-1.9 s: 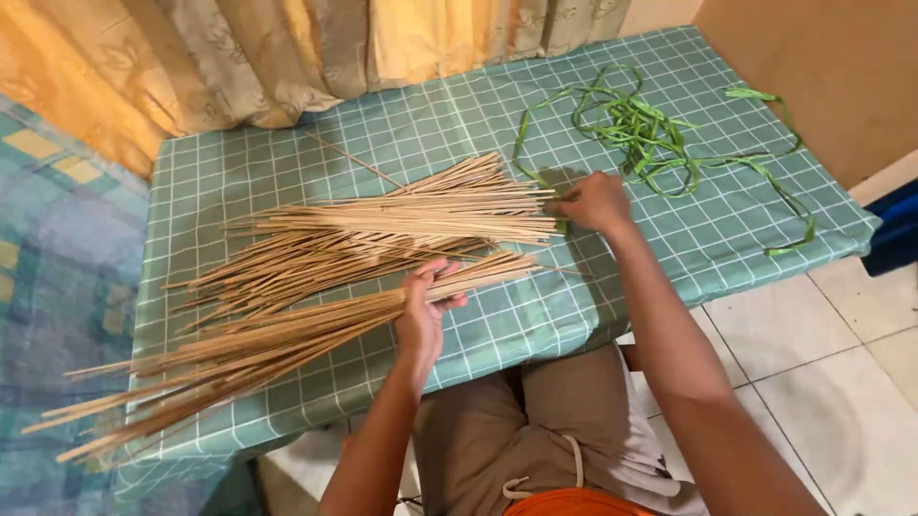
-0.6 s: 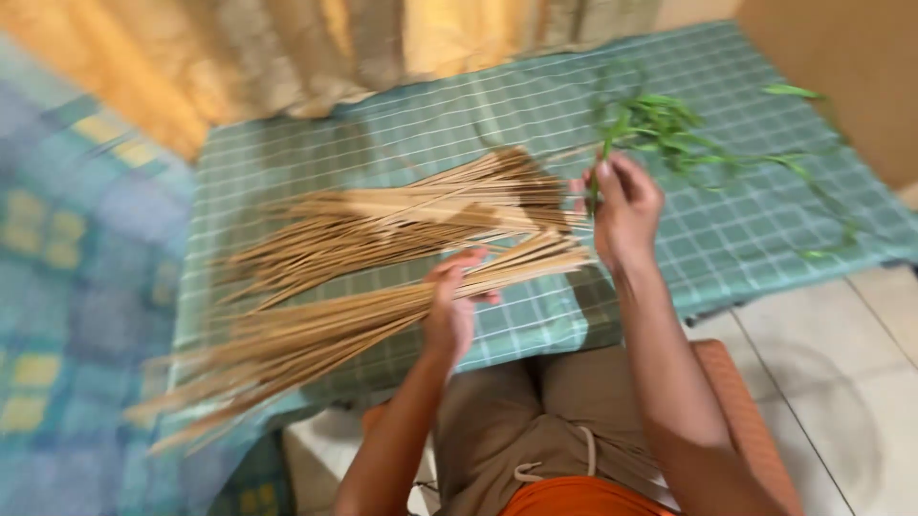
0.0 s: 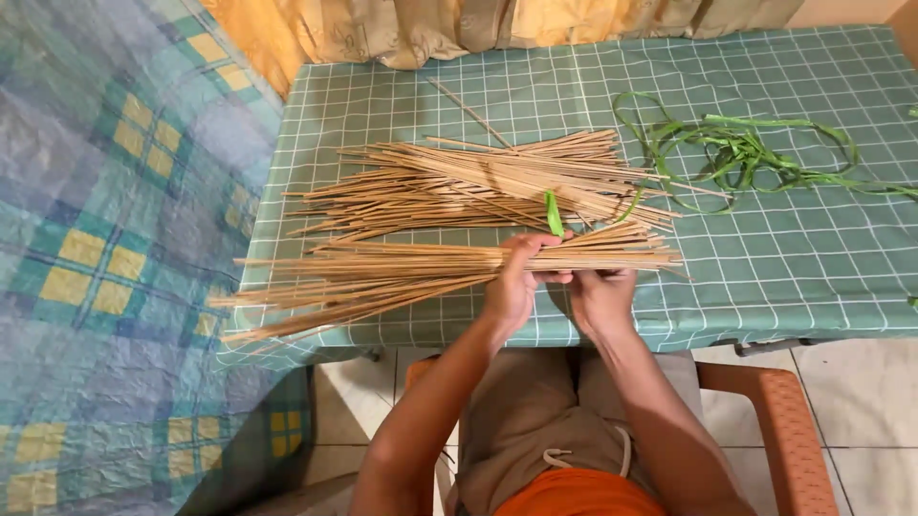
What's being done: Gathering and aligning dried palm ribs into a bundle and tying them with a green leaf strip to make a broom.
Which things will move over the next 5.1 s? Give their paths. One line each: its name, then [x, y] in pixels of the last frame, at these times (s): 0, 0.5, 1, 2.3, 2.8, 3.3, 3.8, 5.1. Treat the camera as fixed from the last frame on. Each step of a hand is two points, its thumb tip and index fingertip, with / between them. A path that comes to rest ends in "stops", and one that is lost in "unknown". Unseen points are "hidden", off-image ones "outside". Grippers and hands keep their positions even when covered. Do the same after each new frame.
thick bundle of dried palm ribs: [438, 269] [403, 259] [309, 295] [420, 242] [382, 217] [385, 211] [392, 255] [360, 235]
green leaf strip: [564, 232] [602, 235] [616, 191] [622, 263] [599, 267] [589, 230] [591, 223] [572, 207]
left hand: [536, 241]/[559, 243] [461, 225]/[488, 220] [400, 249]/[414, 249] [520, 210]/[545, 208] [565, 255]/[578, 259] [555, 205]/[574, 206] [551, 202]/[573, 205] [519, 181]/[540, 189]
right hand: [567, 255]/[581, 238] [640, 238]/[632, 228] [908, 111]/[902, 120] [568, 238]/[558, 233] [624, 243]/[615, 248] [624, 239]/[612, 241] [605, 275]/[595, 265] [603, 295]/[597, 286]

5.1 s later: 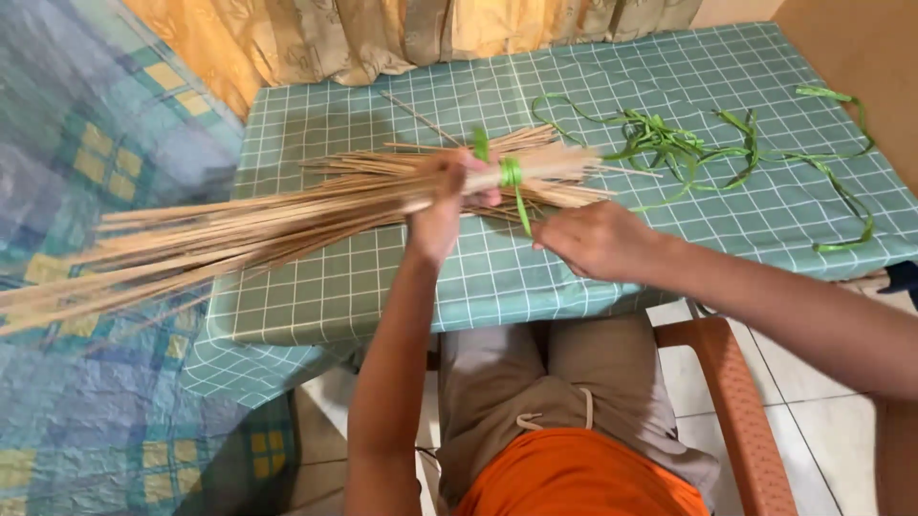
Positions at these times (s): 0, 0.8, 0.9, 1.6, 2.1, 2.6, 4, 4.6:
thick bundle of dried palm ribs: [323, 218] [370, 188] [324, 182] [401, 191] [351, 192] [347, 223] [353, 269] [347, 290]
green leaf strip: [511, 175] [518, 185] [509, 172] [529, 218] [540, 227] [540, 221] [503, 244] [518, 242]
left hand: [462, 156]/[483, 164] [470, 152]/[493, 173] [466, 146]/[485, 160] [490, 190]/[506, 213] [509, 198]/[515, 220] [515, 200]/[523, 211] [497, 237]/[503, 232] [508, 240]/[511, 235]
right hand: [545, 248]/[542, 244] [532, 215]/[550, 208] [516, 261]/[530, 255] [555, 223]/[551, 234] [563, 233]/[540, 222] [553, 205]/[547, 205] [508, 244]/[504, 229] [516, 243]/[514, 227]

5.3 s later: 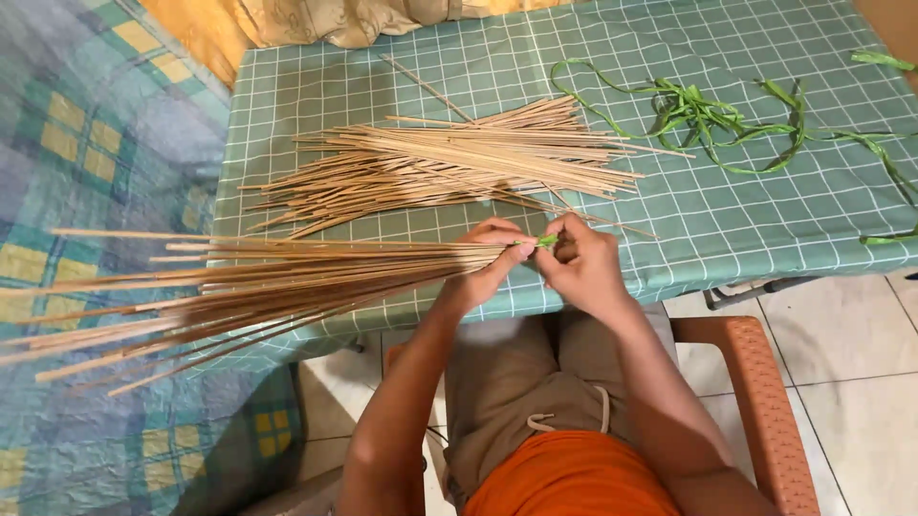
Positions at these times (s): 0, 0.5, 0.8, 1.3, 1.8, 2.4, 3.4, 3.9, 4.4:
thick bundle of dried palm ribs: [337, 272] [326, 261] [323, 234] [364, 185] [404, 155] [677, 107] [676, 126] [681, 136] [681, 136]
green leaf strip: [542, 242] [527, 243] [520, 241] [525, 262] [543, 273] [718, 248] [712, 212] [715, 220] [715, 220]
left hand: [529, 247]/[530, 241] [518, 234]/[516, 228] [498, 214]/[493, 220] [504, 220]/[497, 234] [522, 234]/[520, 235] [509, 235]/[511, 218] [478, 228]/[483, 223] [471, 214]/[478, 218] [475, 212]/[483, 218]
right hand: [545, 250]/[549, 244] [543, 235]/[541, 240] [537, 237]/[536, 241] [541, 267]/[551, 276] [529, 284]/[528, 245] [697, 241]/[710, 207] [701, 212]/[717, 197] [557, 181]/[553, 163] [605, 164]/[594, 146]

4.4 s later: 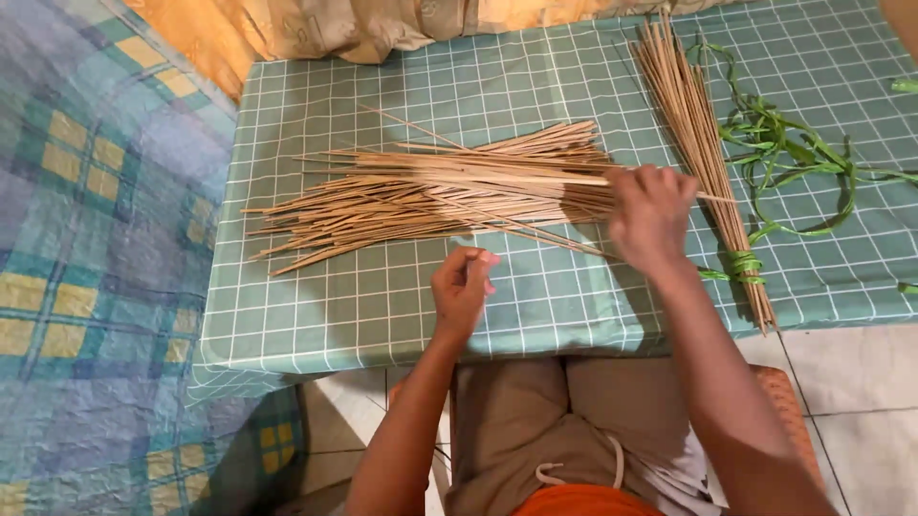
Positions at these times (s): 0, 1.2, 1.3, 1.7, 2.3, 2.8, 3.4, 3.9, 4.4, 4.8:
thin bundle of dried palm ribs: [495, 175] [395, 275] [396, 273] [394, 276] [393, 274] [391, 275] [393, 279] [409, 275] [401, 276] [400, 284]
left hand: [484, 254]/[492, 260] [427, 234]/[456, 244] [427, 234]/[456, 244] [429, 232]/[456, 246] [428, 233]/[454, 246] [429, 235]/[451, 249] [438, 238]/[461, 253] [451, 240]/[471, 259] stops
right hand: [623, 202]/[612, 184] [617, 233]/[652, 195] [616, 239]/[684, 196] [578, 248]/[628, 200] [560, 261]/[601, 204] [548, 272]/[575, 210] [553, 265]/[562, 220] [555, 269]/[556, 256] [551, 262]/[557, 253] [554, 257]/[569, 253]

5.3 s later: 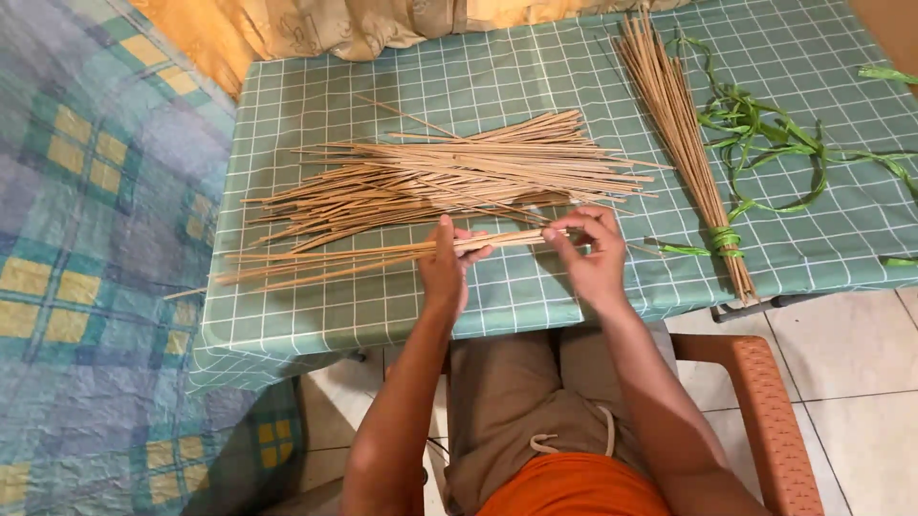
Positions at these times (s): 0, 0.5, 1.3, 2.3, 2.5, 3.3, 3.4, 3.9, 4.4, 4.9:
left hand: [444, 220]/[468, 239] [439, 220]/[458, 242] [439, 216]/[461, 238] [438, 217]/[468, 227] [442, 219]/[470, 232] [435, 217]/[462, 235] [441, 219]/[467, 237] [449, 218]/[473, 240] [451, 216]/[471, 224] [463, 222]/[476, 226]
right hand: [546, 233]/[554, 225] [558, 229]/[560, 230] [606, 218]/[601, 220] [589, 219]/[597, 206] [594, 217]/[593, 206] [554, 250]/[546, 210] [573, 231]/[569, 201] [588, 233]/[592, 190] [617, 215]/[608, 212] [565, 232]/[576, 224]

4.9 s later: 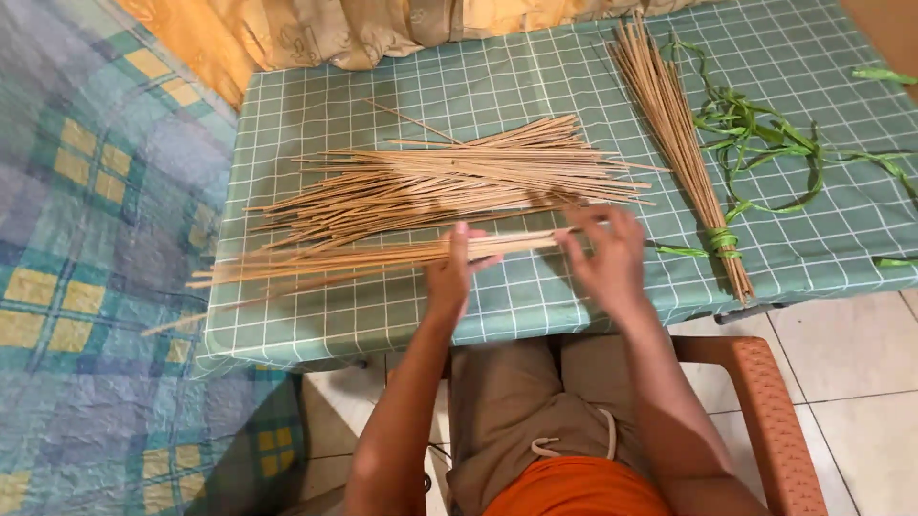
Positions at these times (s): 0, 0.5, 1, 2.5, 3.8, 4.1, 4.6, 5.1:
right hand: [561, 235]/[572, 227] [574, 245]/[554, 232] [577, 194]/[570, 178] [562, 240]/[552, 206] [563, 241]/[541, 229] [542, 232]/[537, 223] [596, 220]/[586, 194] [580, 202]/[577, 191]

